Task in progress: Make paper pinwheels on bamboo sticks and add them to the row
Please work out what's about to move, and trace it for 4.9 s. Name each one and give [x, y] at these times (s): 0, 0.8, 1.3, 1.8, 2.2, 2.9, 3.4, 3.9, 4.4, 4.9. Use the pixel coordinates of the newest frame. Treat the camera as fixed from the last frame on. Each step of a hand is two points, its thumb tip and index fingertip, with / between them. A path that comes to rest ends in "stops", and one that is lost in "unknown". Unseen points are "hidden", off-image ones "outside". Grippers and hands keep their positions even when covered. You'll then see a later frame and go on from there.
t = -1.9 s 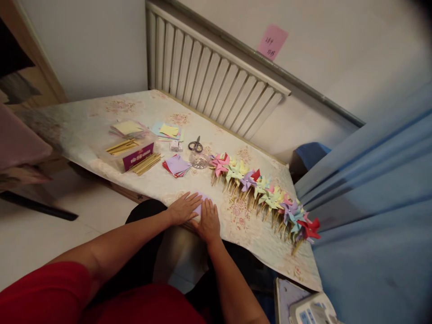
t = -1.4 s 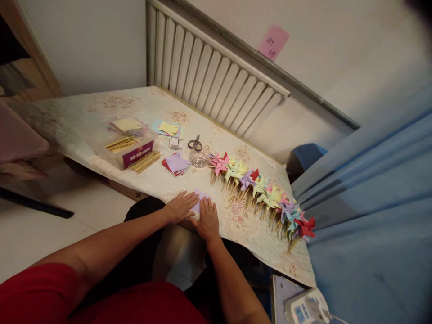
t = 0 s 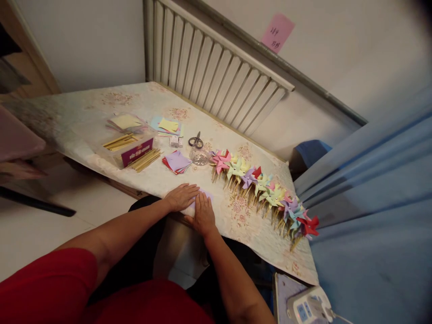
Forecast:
left hand: [194, 198]/[200, 194] [195, 198]/[200, 193] [195, 198]/[200, 194] [195, 198]/[200, 193] [195, 198]/[200, 193] [195, 198]/[200, 193] [195, 198]/[201, 192] [195, 199]/[200, 192] [195, 199]/[201, 193] [207, 203]/[213, 195]
right hand: [185, 215]/[196, 195] [184, 215]/[197, 195] [184, 215]/[197, 194] [184, 217]/[197, 197] [184, 216]/[197, 195] [183, 217]/[198, 197] [185, 214]/[198, 194] [190, 209]/[201, 194] [195, 209]/[206, 196] [198, 213]/[207, 199]

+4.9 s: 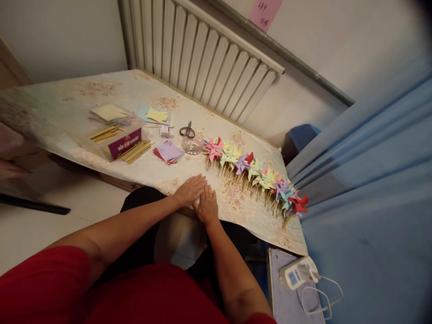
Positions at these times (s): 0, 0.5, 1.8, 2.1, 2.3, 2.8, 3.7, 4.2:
left hand: [202, 190]/[206, 183] [207, 193]/[209, 185] [192, 192]/[197, 182] [186, 188]/[190, 178] [183, 185]/[187, 176] stops
right hand: [193, 201]/[201, 187] [192, 202]/[199, 186] [189, 200]/[199, 185] [196, 205]/[206, 192] [200, 205]/[207, 194] [202, 201]/[204, 195] [198, 199]/[202, 194] [197, 200]/[201, 195]

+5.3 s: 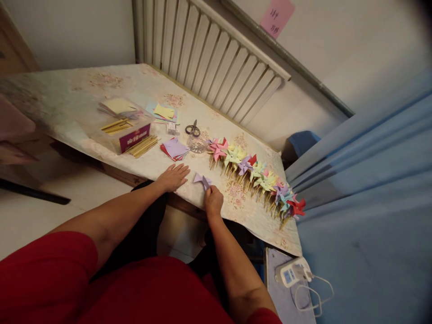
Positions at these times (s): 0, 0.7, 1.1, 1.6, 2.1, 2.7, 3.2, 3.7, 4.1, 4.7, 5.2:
lavender paper square with diagonal cuts: [203, 181] [201, 185] [201, 185] [203, 185] [207, 184] [211, 173] [209, 161] [207, 157] [208, 158] [210, 159] [211, 161]
left hand: [186, 179]/[191, 171] [186, 179]/[190, 171] [187, 179]/[191, 172] [187, 176]/[186, 181] [199, 179]/[203, 184] [211, 170]/[212, 169] [208, 158]/[210, 157] [207, 154]/[207, 152] [208, 157]/[208, 155] [209, 160]/[209, 158] [211, 161]/[210, 162]
right hand: [211, 189]/[205, 191] [211, 189]/[211, 190] [208, 191]/[210, 190] [210, 190]/[213, 190] [212, 189]/[216, 190] [218, 177]/[218, 178] [224, 163]/[221, 163] [215, 168]/[214, 165] [209, 170]/[208, 166] [210, 168]/[208, 166] [213, 165]/[211, 168]

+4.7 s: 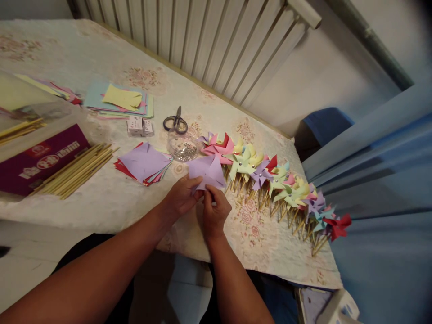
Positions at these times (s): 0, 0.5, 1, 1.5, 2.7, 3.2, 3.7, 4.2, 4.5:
lavender paper square with diagonal cuts: [207, 175] [208, 178] [210, 178] [209, 178] [219, 195] [221, 187] [215, 187] [206, 177] [208, 177]
right hand: [208, 191]/[204, 186] [213, 186]/[210, 191] [213, 187]/[211, 192] [214, 187]/[212, 192] [215, 192]/[216, 188] [223, 185]/[223, 182] [217, 185]/[217, 182] [226, 195]/[226, 192] [212, 195]/[209, 190]

